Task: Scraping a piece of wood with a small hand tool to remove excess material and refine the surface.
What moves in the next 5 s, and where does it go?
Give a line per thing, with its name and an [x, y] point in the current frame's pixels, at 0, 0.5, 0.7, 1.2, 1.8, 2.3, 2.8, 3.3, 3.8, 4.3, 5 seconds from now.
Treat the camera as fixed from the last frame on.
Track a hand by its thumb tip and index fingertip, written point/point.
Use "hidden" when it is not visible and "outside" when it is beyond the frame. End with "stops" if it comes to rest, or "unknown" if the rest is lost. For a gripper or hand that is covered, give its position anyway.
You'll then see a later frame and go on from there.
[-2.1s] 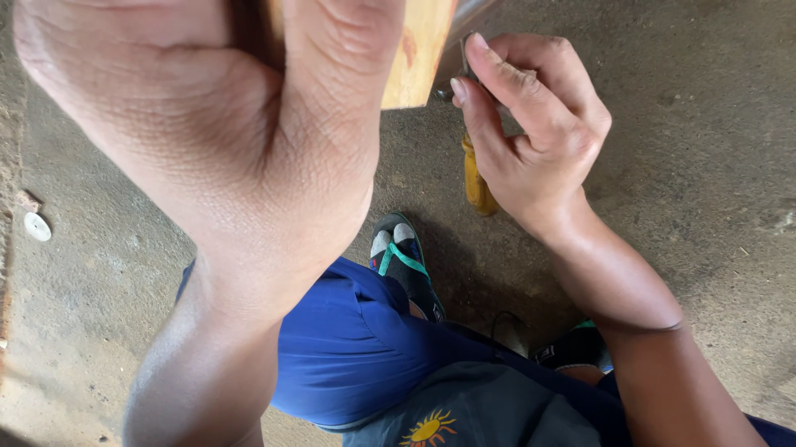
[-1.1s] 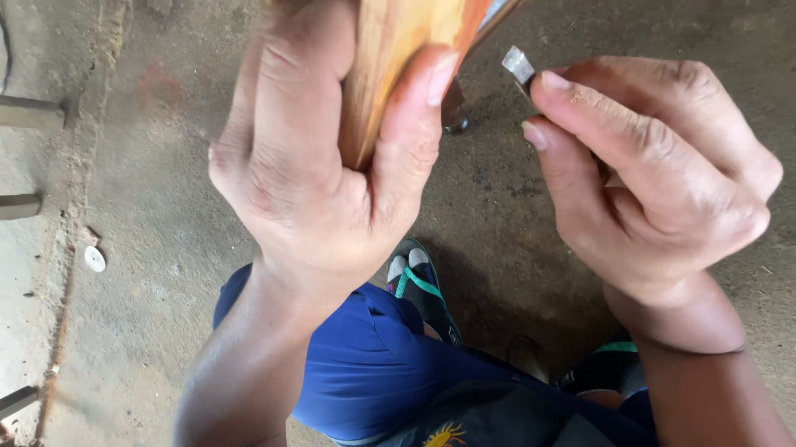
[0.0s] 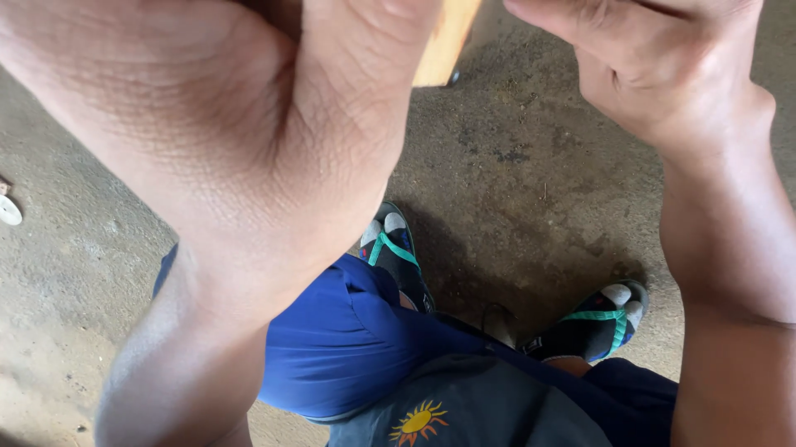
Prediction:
light wooden board smeared with red paste: [448, 31] [459, 31] [451, 34] [459, 40] [453, 39] [462, 34] [474, 21] hidden [525, 2] [464, 25] [474, 21]
yellow-handled flat metal tool: [702, 5] [728, 37] [736, 47] [717, 29] [697, 9] [608, 62] [531, 109] [731, 9] [651, 46] [728, 5] [714, 10]
left hand: [406, 66]/[295, 7] [394, 66]/[283, 9] [386, 63]/[278, 7] [385, 57]/outside [393, 58]/outside [398, 56]/outside [430, 42]/outside unknown

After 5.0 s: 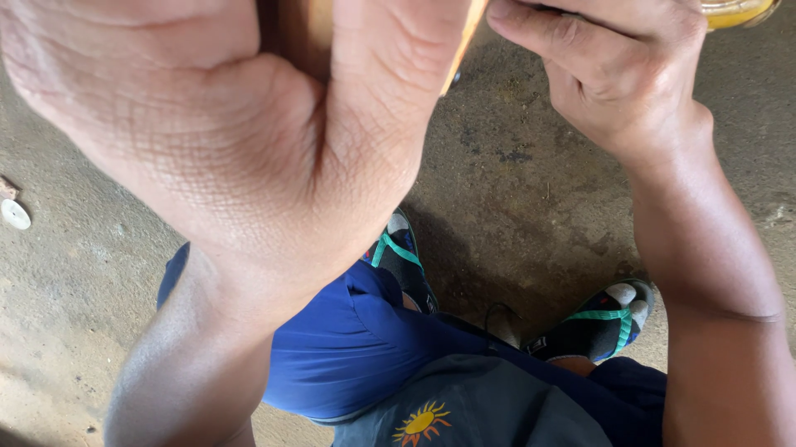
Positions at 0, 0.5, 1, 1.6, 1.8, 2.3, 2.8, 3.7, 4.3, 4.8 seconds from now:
light wooden board smeared with red paste: [470, 31] [465, 31] [467, 31] outside hidden hidden hidden hidden hidden [430, 1]
yellow-handled flat metal tool: [711, 12] [535, 129] [523, 130] [635, 53] [705, 31] outside outside [674, 25] [700, 11] outside
left hand: [448, 55]/[325, 48] [419, 60]/[312, 39] [392, 64]/[313, 31] [457, 13]/outside unknown
right hand: outside/[499, 14] [495, 45]/[493, 16] [484, 55]/[479, 31] [615, 45]/[642, 26] [696, 46]/outside [729, 9]/outside [750, 12]/outside [679, 29]/[728, 31] outside outside

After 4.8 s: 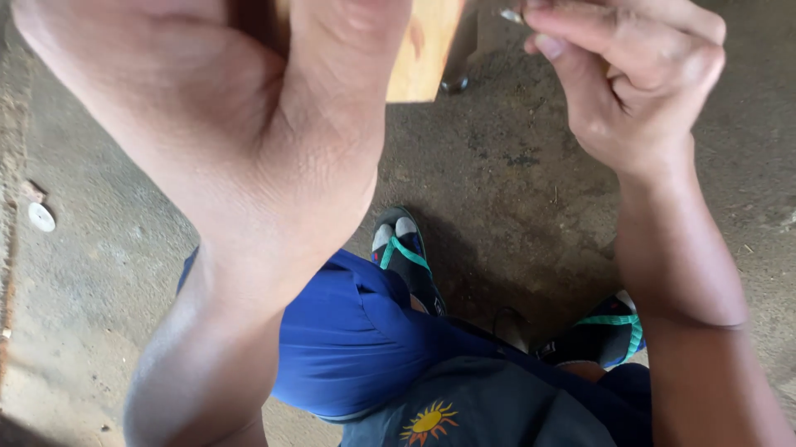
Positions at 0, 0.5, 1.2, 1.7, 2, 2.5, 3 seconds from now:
light wooden board smeared with red paste: [425, 37] [472, 55] [458, 56] [406, 51] [426, 43] outside outside
yellow-handled flat metal tool: [517, 17] [545, 21] [580, 26] [501, 131] [473, 132] [556, 140] [712, 92]
dark varnished wooden chair: [463, 37] [463, 37] [463, 37] [463, 37] [463, 37] [463, 37] outside
left hand: [427, 51]/[396, 38] [284, 11]/[282, 7] [248, 52]/[248, 46] [248, 53]/[248, 47] outside unknown
right hand: [540, 11]/[532, 15] [520, 8]/[511, 11] [511, 10]/[500, 21] [495, 60]/[510, 28] [471, 61]/[480, 31] [500, 118]/[504, 88] outside

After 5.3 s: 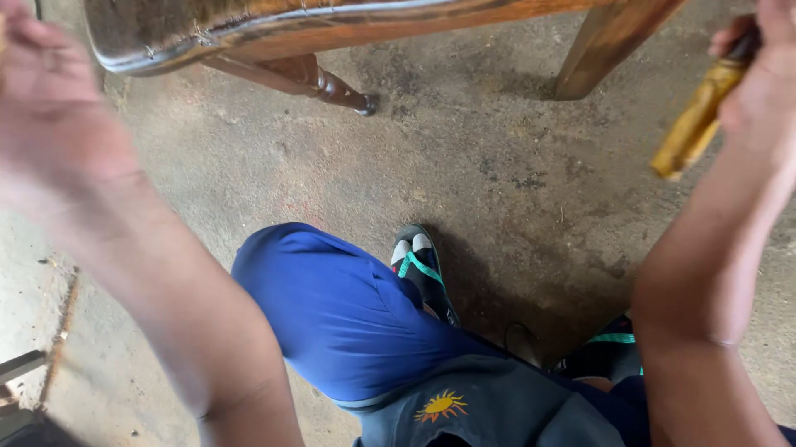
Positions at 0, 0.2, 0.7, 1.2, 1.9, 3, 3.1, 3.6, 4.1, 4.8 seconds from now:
yellow-handled flat metal tool: [731, 65] outside [627, 51] [626, 4] outside outside [566, 5] [580, 29] [578, 23] [575, 46]
left hand: outside outside outside [527, 38]/[491, 17] [511, 33]/[469, 3] [510, 37]/[465, 16] [507, 37]/[462, 16] [481, 22]/[466, 52] [491, 39]/[464, 16] [481, 16]/[468, 29]
right hand: outside/[762, 7] outside [653, 65]/[647, 45] [654, 25]/[645, 9] [617, 24]/outside [617, 2]/outside [613, 17]/[585, 4] [572, 51]/[599, 18] [592, 40]/[598, 20] [590, 50]/[591, 41]

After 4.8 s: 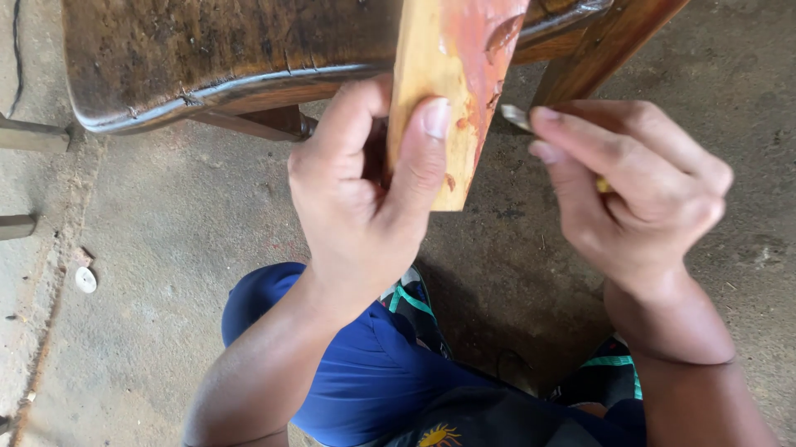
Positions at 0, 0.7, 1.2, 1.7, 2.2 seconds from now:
light wooden board smeared with red paste: [455, 56] [475, 63] [415, 5] [428, 37] [421, 35]
yellow-handled flat metal tool: [525, 122] [532, 136] [698, 20] [687, 14] [642, 126]
left hand: [433, 117]/[424, 120] [454, 122]/[434, 123] [399, 72]/[383, 84] [407, 127]/[395, 101] [405, 137]/[387, 114]
right hand: [539, 125]/[538, 119] [552, 132]/[545, 127] [717, 39]/[713, 11] [711, 25]/[702, 15] [657, 67]/[692, 35]

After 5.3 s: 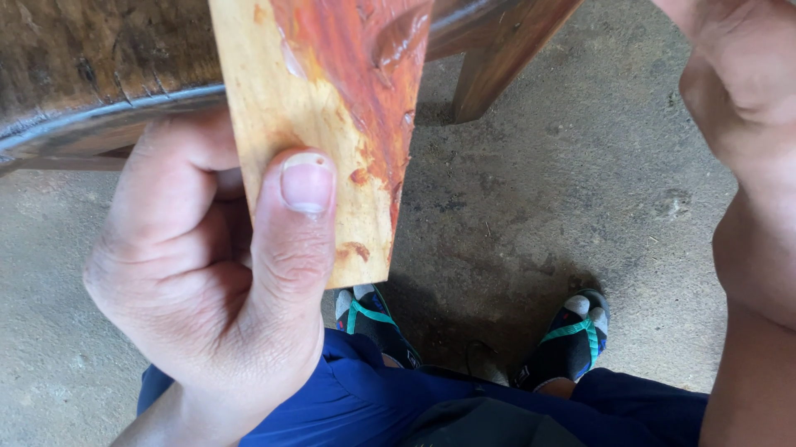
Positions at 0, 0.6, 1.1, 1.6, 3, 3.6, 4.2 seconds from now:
light wooden board smeared with red paste: [326, 75] [355, 63] [393, 58] [415, 63] [359, 72] [367, 73] [361, 68]
yellow-handled flat metal tool: hidden [570, 190] [504, 159] [446, 199] [545, 97] [568, 17] [555, 18]
left hand: [285, 156]/[287, 147] [334, 181]/[322, 146] [376, 186]/[349, 162] [399, 189]/[358, 176] [347, 174]/[328, 167] [356, 190]/[326, 171] [353, 193]/[322, 160]
right hand: [677, 21]/outside [591, 29]/outside [494, 174]/[503, 149] [459, 231]/[452, 208] [557, 118]/[555, 99] [587, 23]/[577, 15] [560, 29]/[554, 36]

